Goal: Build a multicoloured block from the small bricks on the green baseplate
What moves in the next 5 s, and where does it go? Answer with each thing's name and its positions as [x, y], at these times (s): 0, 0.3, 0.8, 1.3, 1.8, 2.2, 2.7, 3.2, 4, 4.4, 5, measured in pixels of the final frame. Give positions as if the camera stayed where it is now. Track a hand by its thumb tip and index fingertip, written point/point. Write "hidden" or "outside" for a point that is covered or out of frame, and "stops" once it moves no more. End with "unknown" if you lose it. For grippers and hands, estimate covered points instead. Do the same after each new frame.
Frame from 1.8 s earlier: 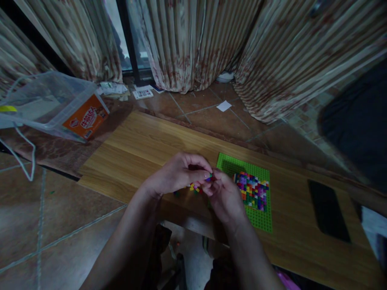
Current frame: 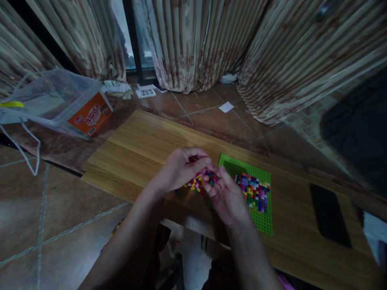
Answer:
handful of small multicoloured bricks: [211, 178] [219, 174] [210, 174] hidden hidden hidden hidden hidden hidden hidden hidden
small red brick: hidden hidden hidden hidden hidden hidden hidden [192, 175] [207, 168] [206, 169] hidden
left hand: [211, 161]/[210, 166] [187, 152]/[185, 160] [175, 159]/[178, 165] [176, 163]/[181, 167] [179, 158]/[179, 165] [181, 159]/[179, 164] [182, 160]/[180, 163] [193, 166]/[191, 173] [208, 167]/[204, 173] [208, 164]/[203, 175] [194, 174]/[191, 182]
right hand: [220, 164]/[212, 167] [222, 165]/[220, 165] [215, 163]/[209, 164] [220, 163]/[215, 163] [189, 185]/[183, 181] [192, 186]/[187, 180] [189, 187]/[185, 181] [195, 177]/[191, 176] [206, 169]/[205, 173] [205, 172]/[203, 175] [198, 180]/[197, 183]

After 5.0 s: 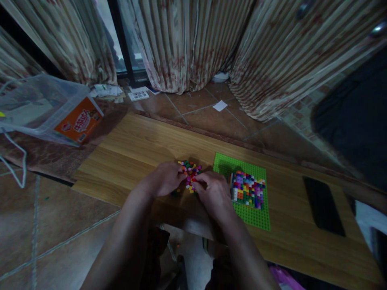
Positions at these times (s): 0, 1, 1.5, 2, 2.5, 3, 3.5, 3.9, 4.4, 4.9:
left hand: [189, 176]/[187, 184] [179, 164]/[180, 168] [180, 164]/[181, 168] [199, 169]/[193, 180] [198, 169]/[195, 178] [187, 172]/[191, 176] [181, 167]/[187, 171] [186, 163]/[189, 168] [210, 171]/[214, 175] [231, 176]/[234, 174]
right hand: [194, 182]/[193, 184] [196, 174]/[195, 174] [196, 174]/[193, 176] [197, 174]/[194, 171] [204, 172]/[202, 170] [203, 177]/[197, 175] [208, 196]/[202, 192] [207, 188]/[198, 188] [224, 177]/[217, 172] [261, 182]/[252, 177]

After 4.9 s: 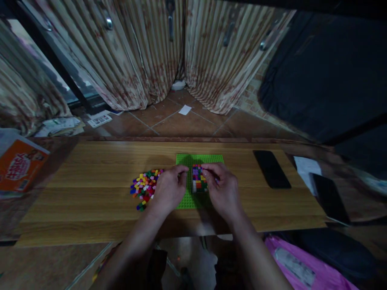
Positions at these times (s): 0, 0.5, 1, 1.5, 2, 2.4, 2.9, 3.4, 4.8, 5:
left hand: [185, 173]/[191, 171] [190, 171]/[194, 170] [206, 174]/[206, 182] [203, 170]/[203, 181] [190, 173]/[194, 174] [192, 175]/[195, 175] [191, 175]/[195, 177] [190, 175]/[195, 176] [118, 154]/[115, 153] [121, 155]/[118, 153]
right hand: [205, 171]/[199, 169] [211, 175]/[207, 173] [206, 177]/[206, 162] [205, 175]/[203, 174] [205, 175]/[203, 176] [201, 174]/[202, 173] [200, 172]/[203, 171] [200, 173]/[203, 171] [141, 209]/[143, 209] [145, 206]/[145, 206]

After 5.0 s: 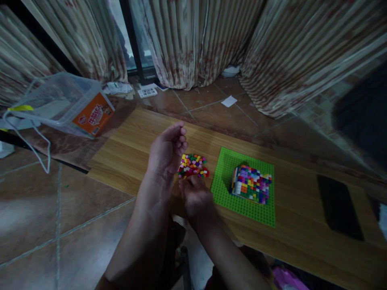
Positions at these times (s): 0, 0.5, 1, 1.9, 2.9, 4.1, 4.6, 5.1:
small blue-purple brick: hidden hidden hidden [243, 165] [254, 177] [251, 178] hidden hidden
left hand: [183, 129]/[182, 126] [189, 130]/[188, 127] [196, 134]/[196, 134] [250, 165]/[242, 169] [249, 165]/[243, 168] [246, 168]/[246, 171] [233, 148]/[241, 158] [238, 147]/[242, 158]
right hand: [182, 184]/[181, 183] [183, 184]/[180, 185] [204, 175]/[196, 175] [248, 168]/[245, 160] [256, 178]/[257, 176] [253, 177]/[258, 176] [253, 171]/[251, 170] [235, 170]/[231, 166]

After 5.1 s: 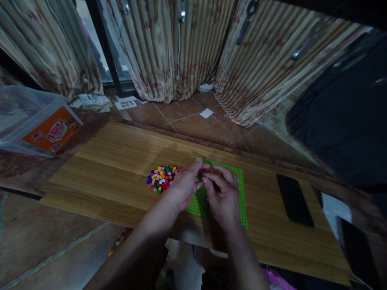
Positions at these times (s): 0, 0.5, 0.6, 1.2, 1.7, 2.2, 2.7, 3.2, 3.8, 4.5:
small dark green brick: [199, 177] [203, 175] [203, 175] [207, 173] [221, 176] [227, 183] [225, 184] hidden hidden hidden
left hand: [204, 158]/[209, 167] [203, 159]/[208, 168] [204, 160]/[208, 167] [212, 172]/[209, 176] [211, 171]/[212, 173] [214, 173]/[213, 174] [212, 174]/[213, 178] [214, 177]/[214, 182] [211, 173]/[211, 178] [156, 142]/[160, 145]
right hand: [205, 179]/[202, 175] [199, 181]/[195, 177] [199, 181]/[196, 178] [210, 178]/[208, 173] [223, 179]/[220, 176] [226, 184]/[225, 183] [223, 183]/[227, 179] [223, 185]/[227, 183] [244, 176]/[246, 177] [183, 189]/[176, 188]

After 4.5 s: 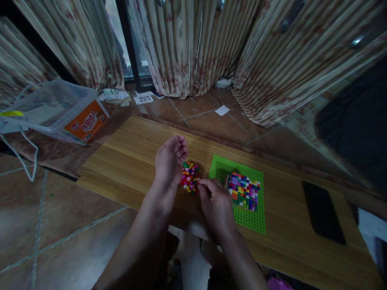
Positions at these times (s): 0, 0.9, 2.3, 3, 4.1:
small magenta brick: hidden hidden [220, 170] [235, 176] [249, 185]
left hand: [179, 136]/[182, 139] [173, 137]/[173, 138] [222, 171]/[217, 177] [237, 177]/[230, 181] [236, 176]/[231, 179]
right hand: [201, 185]/[194, 183] [180, 177]/[176, 174] [219, 174]/[221, 165] [234, 178]/[234, 174] [249, 187]/[250, 185]

